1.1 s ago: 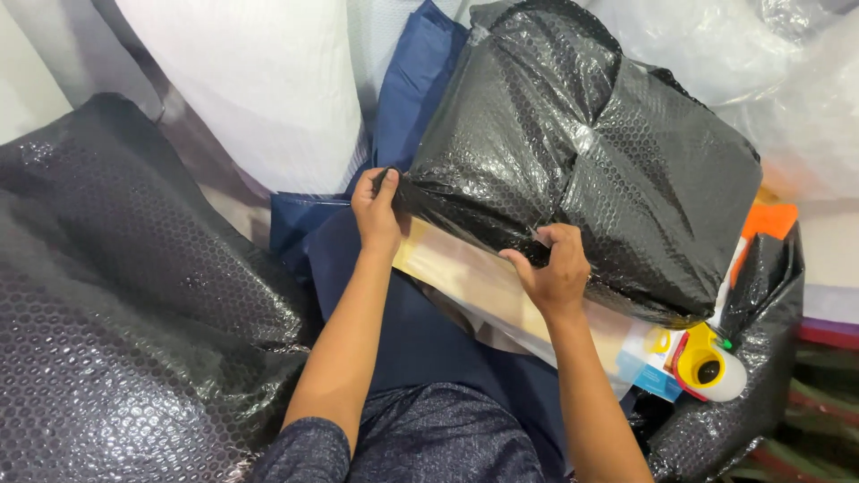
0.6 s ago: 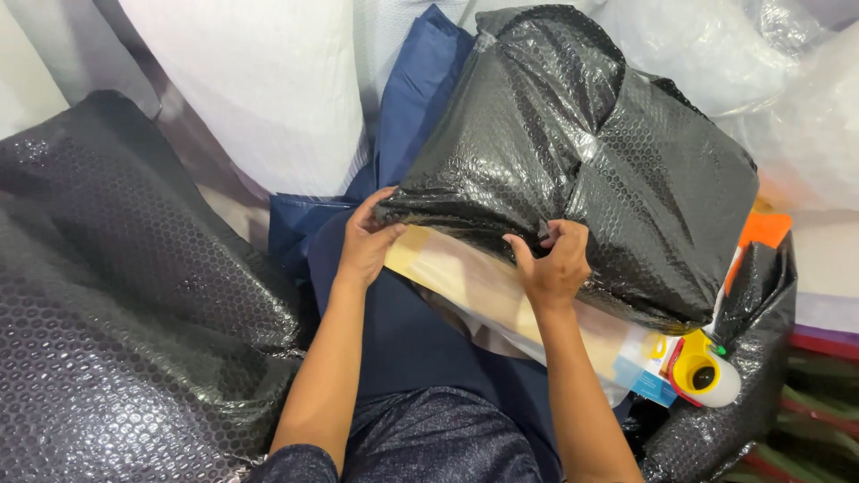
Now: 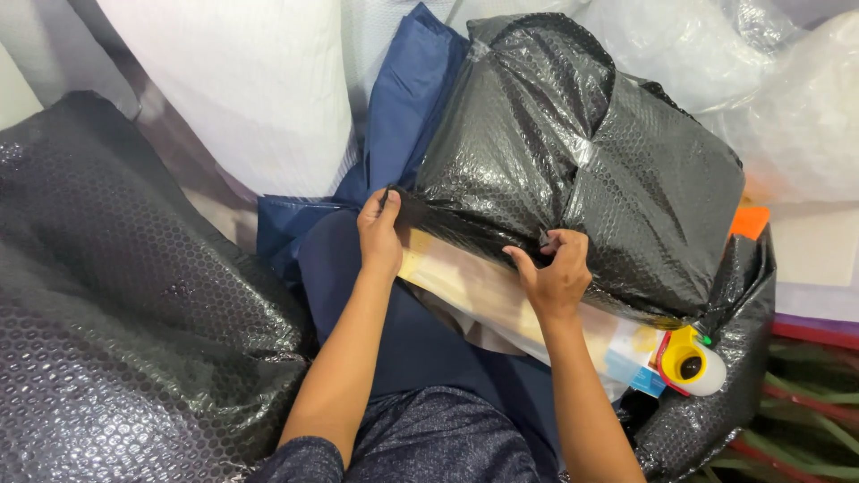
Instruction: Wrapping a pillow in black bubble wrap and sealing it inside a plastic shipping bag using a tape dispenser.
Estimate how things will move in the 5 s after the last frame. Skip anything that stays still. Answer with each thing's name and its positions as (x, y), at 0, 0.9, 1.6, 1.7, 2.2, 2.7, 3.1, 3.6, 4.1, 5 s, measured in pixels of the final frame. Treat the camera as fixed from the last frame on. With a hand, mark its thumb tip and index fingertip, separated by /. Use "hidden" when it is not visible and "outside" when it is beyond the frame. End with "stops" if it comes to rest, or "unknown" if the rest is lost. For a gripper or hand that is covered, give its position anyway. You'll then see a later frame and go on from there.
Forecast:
pillow wrapped in black bubble wrap: (577, 172) (573, 169) (560, 164) (562, 163) (562, 163) (570, 160) (570, 165) (570, 169) (575, 175) (609, 178)
small piece of clear tape: (545, 239) (527, 241) (451, 189) (443, 185) (449, 191) (447, 190) (446, 189) (444, 189) hidden hidden
left hand: (392, 193)/(399, 196) (416, 178)/(417, 190) (429, 180)/(427, 191) (430, 182)/(427, 193) (434, 185)/(424, 203) (427, 176)/(428, 197) (434, 180)/(426, 200) (432, 184)/(425, 202) (436, 185)/(429, 203) (468, 236)/(443, 189)
right hand: (506, 245)/(550, 235) (515, 241)/(525, 234) (454, 193)/(459, 183) (447, 188)/(448, 179) (456, 186)/(452, 187) (469, 174)/(467, 185) (469, 178)/(466, 189) (448, 156)/(481, 129) (450, 184)/(479, 137) (444, 166)/(474, 146)

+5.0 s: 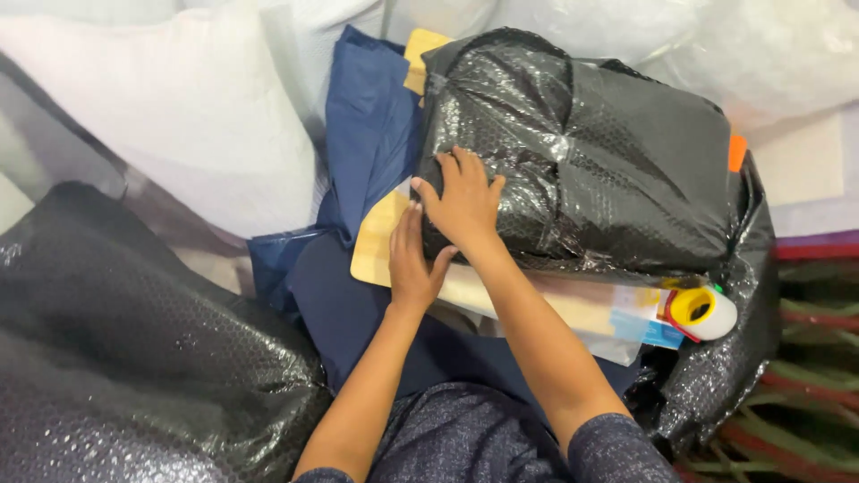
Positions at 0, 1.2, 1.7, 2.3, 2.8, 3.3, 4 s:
pillow wrapped in black bubble wrap: (574, 158) (595, 185) (598, 191) (572, 189) (559, 191) (562, 180) (12, 459)
left hand: (455, 245)/(420, 206) (436, 232)/(419, 207) (443, 202)/(426, 199) (415, 181)/(394, 182) (405, 190)/(375, 180) (298, 188)/(265, 158) outside
right hand: (416, 184)/(440, 158) (713, 260)/(736, 263) (704, 240)/(709, 254) (673, 259)/(672, 271) (661, 244)/(649, 240) (685, 298)/(727, 245) (287, 461)/(247, 431)

